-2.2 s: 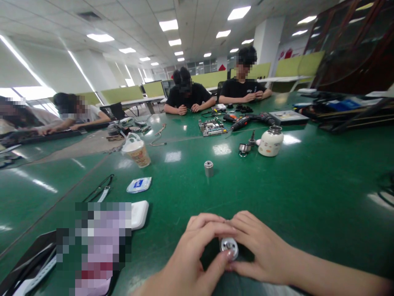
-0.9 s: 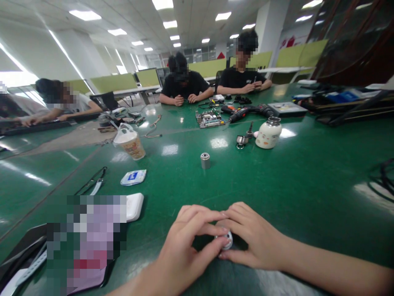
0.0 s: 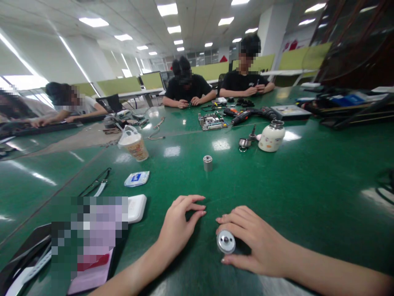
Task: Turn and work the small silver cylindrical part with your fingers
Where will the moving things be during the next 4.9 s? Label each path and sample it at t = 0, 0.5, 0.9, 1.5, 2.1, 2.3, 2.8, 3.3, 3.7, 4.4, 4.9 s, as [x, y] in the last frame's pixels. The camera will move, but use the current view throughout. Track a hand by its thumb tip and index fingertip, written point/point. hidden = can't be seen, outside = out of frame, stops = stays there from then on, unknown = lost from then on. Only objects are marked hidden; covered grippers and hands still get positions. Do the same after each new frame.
left hand: [201, 211]/[204, 199] [221, 231]/[225, 231] [226, 239]/[236, 246] [222, 244]/[245, 250] [237, 276]/[255, 270] [245, 283]/[257, 279] [233, 250]/[236, 233] [232, 253]/[235, 228] [233, 257]/[236, 228] [232, 251]/[231, 229] [201, 210]/[202, 201]
right hand: [225, 265]/[219, 237] [224, 263]/[218, 235] [223, 263]/[219, 235] [223, 263]/[218, 234] [227, 257]/[219, 237] [227, 254]/[219, 237] [224, 259]/[217, 235] [224, 261]/[217, 239] [226, 258]/[219, 239] [224, 261]/[215, 238] [225, 264]/[218, 239]

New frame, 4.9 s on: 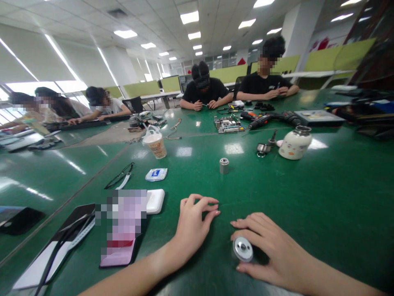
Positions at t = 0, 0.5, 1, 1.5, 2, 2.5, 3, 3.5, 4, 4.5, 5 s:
left hand: [217, 210]/[219, 202] [249, 252]/[252, 245] [243, 250]/[253, 236] [242, 253]/[254, 236] [253, 263]/[251, 230] [247, 253]/[249, 232] [247, 247]/[249, 234] [215, 209]/[223, 205] [246, 250]/[254, 246] [246, 254]/[252, 233] [248, 253]/[251, 230]

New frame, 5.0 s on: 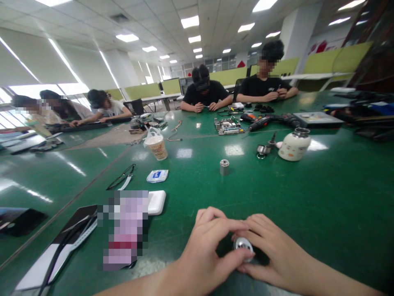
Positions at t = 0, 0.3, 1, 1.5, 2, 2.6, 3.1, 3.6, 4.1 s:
left hand: [249, 253]/[251, 231] [241, 250]/[254, 233] [245, 248]/[251, 239] [216, 211]/[221, 207] [244, 249]/[253, 242] [241, 253]/[256, 247] [243, 256]/[252, 234] [249, 258]/[252, 234] [246, 253]/[252, 237]

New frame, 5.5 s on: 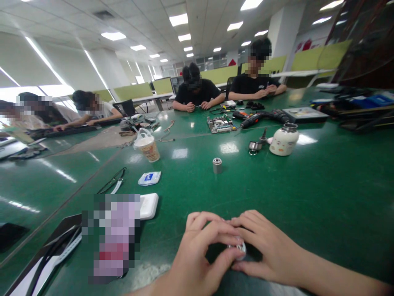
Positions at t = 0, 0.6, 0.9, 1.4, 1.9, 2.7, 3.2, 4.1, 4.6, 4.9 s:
left hand: [239, 252]/[243, 244] [233, 250]/[244, 242] [233, 250]/[243, 236] [243, 258]/[244, 238] [236, 242]/[234, 233] [242, 246]/[248, 240] [242, 249]/[246, 239] [227, 242]/[225, 234] unknown
right hand: [235, 267]/[228, 240] [236, 263]/[226, 239] [236, 263]/[225, 238] [236, 261]/[225, 238] [234, 261]/[231, 240] [239, 258]/[232, 237] [240, 259]/[233, 235] [246, 259]/[230, 233] unknown

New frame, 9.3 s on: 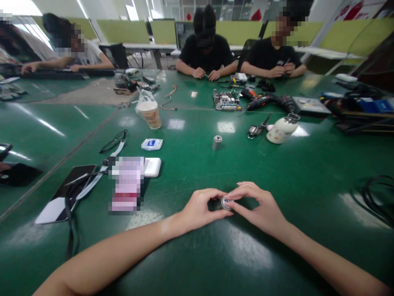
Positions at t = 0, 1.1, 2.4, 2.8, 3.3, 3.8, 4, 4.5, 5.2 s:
right hand: [227, 203]/[227, 200] [228, 201]/[228, 202] [238, 182]/[238, 181] [230, 199]/[230, 202] [230, 200]/[228, 206] [227, 202]/[227, 207] [227, 201]/[231, 202] [235, 198]/[232, 197] [234, 184]/[233, 186]

